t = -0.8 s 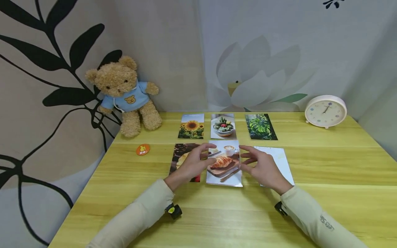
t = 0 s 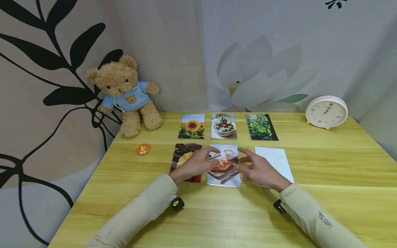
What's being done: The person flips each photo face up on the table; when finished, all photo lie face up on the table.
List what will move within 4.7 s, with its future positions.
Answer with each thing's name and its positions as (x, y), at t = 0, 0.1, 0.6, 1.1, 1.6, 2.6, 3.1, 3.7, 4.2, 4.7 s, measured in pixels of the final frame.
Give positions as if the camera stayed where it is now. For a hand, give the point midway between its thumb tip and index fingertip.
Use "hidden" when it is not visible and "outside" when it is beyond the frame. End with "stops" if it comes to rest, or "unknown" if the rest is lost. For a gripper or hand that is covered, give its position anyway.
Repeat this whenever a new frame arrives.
fruit tart photo with white back: (275, 166) (275, 166) (275, 166) (275, 166) (275, 166) (274, 168) (272, 165) (267, 163) (268, 162) (265, 159)
left hand: (217, 156) (217, 156) (217, 157) (220, 155) (235, 155) (262, 160) (256, 152) (259, 149) (265, 151) (270, 155)
right hand: (233, 156) (233, 156) (232, 156) (233, 156) (247, 153) (274, 165) (265, 159) (260, 155) (266, 150) (274, 150)

